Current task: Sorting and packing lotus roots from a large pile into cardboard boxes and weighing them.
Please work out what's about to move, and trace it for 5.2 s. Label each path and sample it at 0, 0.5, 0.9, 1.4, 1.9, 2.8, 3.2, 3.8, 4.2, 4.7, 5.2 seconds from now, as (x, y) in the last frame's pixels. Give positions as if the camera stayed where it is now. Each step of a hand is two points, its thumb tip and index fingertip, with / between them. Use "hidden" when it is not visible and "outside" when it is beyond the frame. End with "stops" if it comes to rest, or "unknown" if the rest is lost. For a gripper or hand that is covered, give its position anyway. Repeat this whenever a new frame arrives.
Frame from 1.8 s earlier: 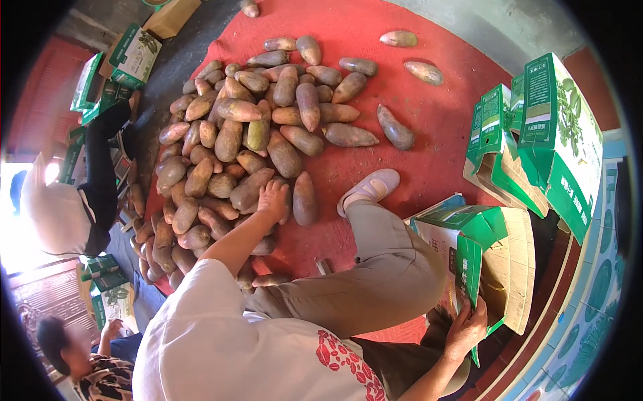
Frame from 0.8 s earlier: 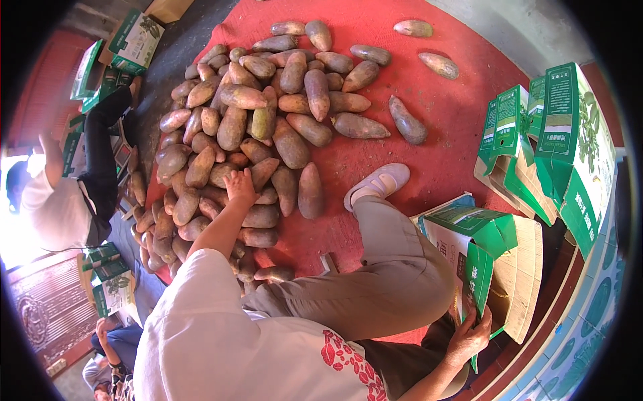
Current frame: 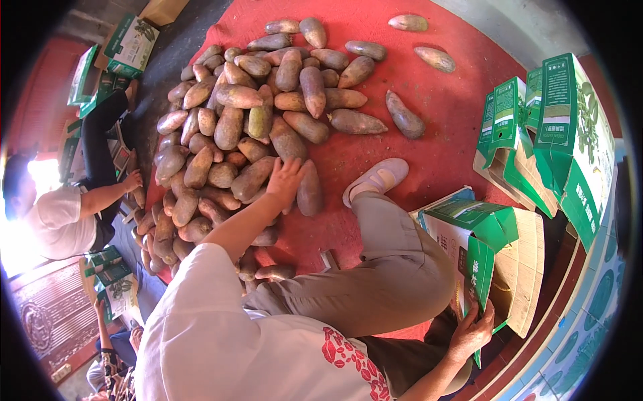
large brown lotus root: (309, 188) (311, 198) (307, 206) (309, 210) (307, 210) (313, 197) (368, 164) (359, 151) (504, 224) (506, 293) hidden
green and white cardboard box: (482, 259) (482, 258) (482, 259) (484, 264) (485, 266) (489, 271) (491, 275) (499, 278) (505, 294) (503, 298) (502, 288)
left hand: (290, 200)/(307, 167) (311, 190)/(317, 184) (296, 215)/(298, 203) (312, 226)/(299, 203) (311, 219)/(294, 204) (314, 201)/(310, 202) (357, 178)/(360, 163) (341, 162)/(348, 162) (489, 245)/(480, 205) (495, 303)/(509, 273) (512, 270)/(529, 255)
right hand: (481, 304)/(489, 299) (480, 305)/(486, 302) (479, 305)/(488, 301) (478, 302)/(487, 297) (477, 301)/(486, 296) (478, 297)/(485, 293) (476, 297)/(484, 292) (470, 297)/(478, 293) (508, 321)/(505, 318) (505, 319)/(503, 317) (478, 304)/(491, 292)

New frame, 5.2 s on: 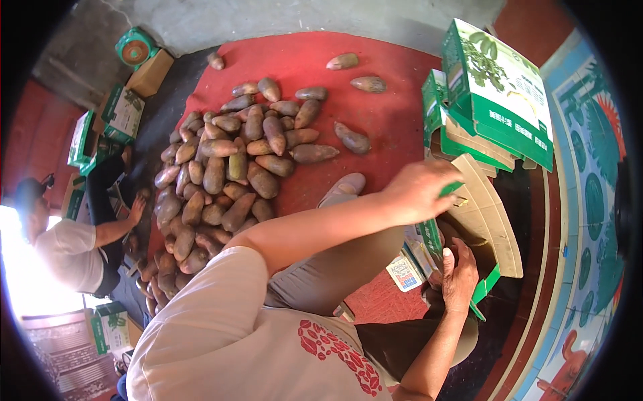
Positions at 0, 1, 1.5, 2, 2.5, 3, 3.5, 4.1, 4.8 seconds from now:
green and white cardboard box: (464, 229) (426, 212) (426, 212) (426, 212) (426, 212) (426, 212) (428, 211) (427, 208) (426, 205)
left hand: (453, 198)/(461, 179) (247, 231)/(237, 208) unknown
right hand: (447, 250)/(460, 240) (409, 272)/(420, 239) (367, 308)/(388, 348) (335, 301)/(306, 346) (359, 310)/(345, 314) (457, 250)/(471, 240) (446, 250)/(458, 245) unknown

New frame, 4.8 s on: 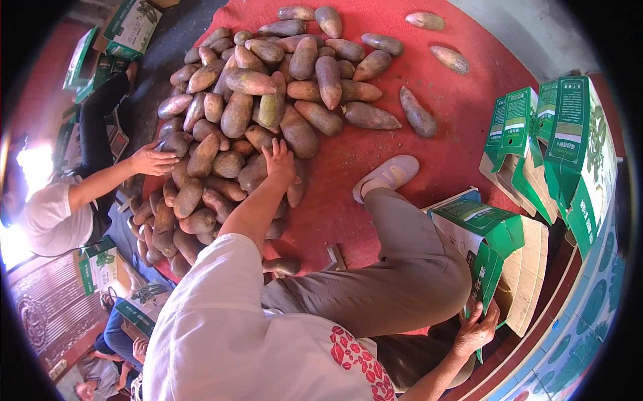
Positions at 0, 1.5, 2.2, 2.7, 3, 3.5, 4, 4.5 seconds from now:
tapered brown lotus root: (295, 184) (290, 197) (289, 190) (322, 140) (480, 204) (499, 258) stops
green and white cardboard box: (492, 259) (502, 281) (510, 312) (510, 312) (509, 309) (505, 309) (503, 291) (503, 288)
left hand: (300, 182)/(289, 153) (288, 214)/(293, 187) (290, 205)/(283, 171) (330, 163)/(301, 129) (484, 261)/(509, 199) (516, 292)/(547, 266) (376, 139)/(354, 99) (334, 108)/(283, 79)
right hand: (486, 301)/(493, 298) (475, 299)/(489, 294) (499, 329)/(501, 327) (501, 328)/(502, 326) (500, 328)/(501, 325) (501, 327)/(499, 322) (496, 311)/(496, 305) (495, 309)/(497, 303)

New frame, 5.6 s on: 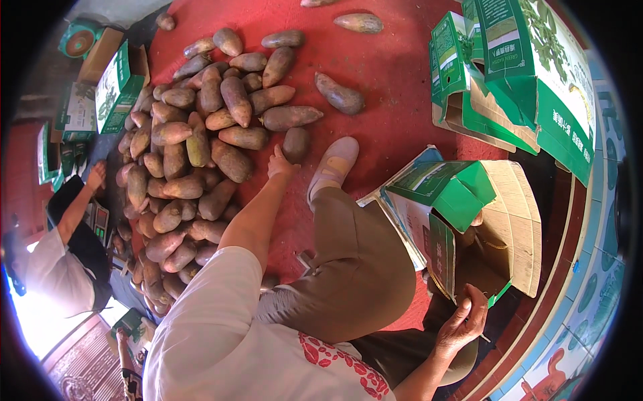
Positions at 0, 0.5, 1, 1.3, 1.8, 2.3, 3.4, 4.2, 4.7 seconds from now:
short brown lotus root: (295, 145) (290, 175) (250, 225) (258, 212) (244, 198) (244, 194) (266, 193) (244, 189) (249, 195)
green and white cardboard box: (464, 229) (474, 239) (479, 240) (482, 247) (481, 251) (482, 250) (483, 253) (479, 246) (472, 234)
left hand: (301, 168)/(278, 145) (300, 187)/(287, 184) (261, 226)/(260, 221) (261, 209)/(255, 206) (239, 175)/(240, 179) (238, 175)/(238, 175) (237, 160)/(249, 150) (239, 172)/(243, 167) (259, 194)/(248, 197)
right hand: (471, 296)/(473, 289) (468, 298)/(473, 291) (469, 290)/(475, 290) (482, 299)/(484, 298) (495, 311)/(496, 309) (497, 315)/(498, 312) (511, 330)/(507, 322) (516, 318)/(511, 307) (502, 306)/(497, 297)

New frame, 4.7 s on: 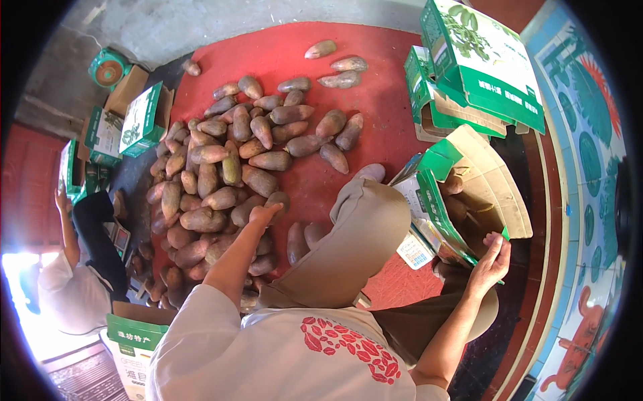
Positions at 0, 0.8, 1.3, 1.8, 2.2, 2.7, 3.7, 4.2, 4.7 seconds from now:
large brown lotus root: (454, 209) (454, 209) (454, 209) (454, 208) (450, 202) (457, 231) hidden hidden hidden
tapered brown lotus root: (453, 184) (453, 184) (453, 184) (456, 187) (455, 187) (468, 222) (435, 355) hidden hidden
short brown lotus root: (275, 206) (289, 217) (318, 181) stops
green and white cardboard box: (459, 198) (467, 204) (467, 204) (469, 202) (467, 196) (475, 247) (436, 370) (436, 370) (438, 365)
left hand: (283, 206)/(272, 213) (283, 229)/(283, 216) (325, 162)/(323, 146) (424, 203)/(444, 189) (422, 203)/(426, 196) (429, 237)/(437, 237) (481, 278)/(495, 274) (442, 174)/(450, 157) (444, 171)/(450, 160)
right hand: (501, 237)/(494, 235) (517, 289)/(514, 284) (524, 276)/(521, 273) (507, 193)/(516, 184) (501, 189)/(497, 185) (501, 245)/(500, 244) (476, 348)/(474, 348) (440, 282)/(441, 282) (415, 312)/(420, 312)

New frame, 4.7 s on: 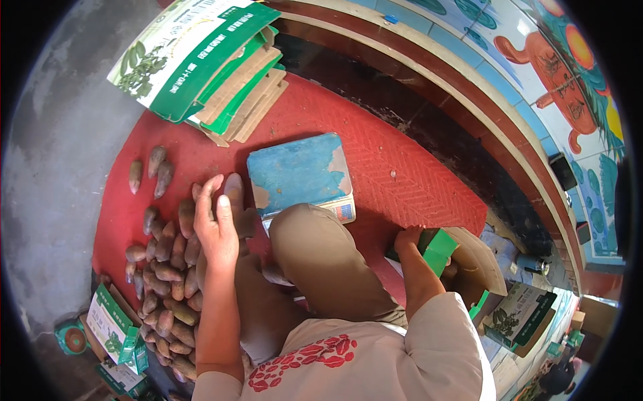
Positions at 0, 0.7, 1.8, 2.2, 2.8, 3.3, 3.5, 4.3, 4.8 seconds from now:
green and white cardboard box: (454, 269) (467, 310) (444, 319) hidden hidden hidden hidden hidden (432, 336)
green and white cardboard box: (191, 55) (191, 55) (191, 55) (191, 55) (186, 54) (200, 71) (257, 115) (296, 160) (294, 169)
left hand: (221, 196)/(219, 179) (228, 193)/(227, 177) (244, 201)/(233, 189) (246, 196)/(234, 185) (236, 199)/(222, 186) (224, 193)/(189, 181) (216, 198)/(169, 188) (257, 203)/(224, 185) (253, 208)/(231, 193)
right hand: (403, 238)/(408, 231) (428, 282)/(436, 273) (437, 304)/(439, 297) (322, 133)/(317, 115) (231, 75)/(209, 58) outside outside (273, 124)/(275, 119) (372, 137)/(369, 119)

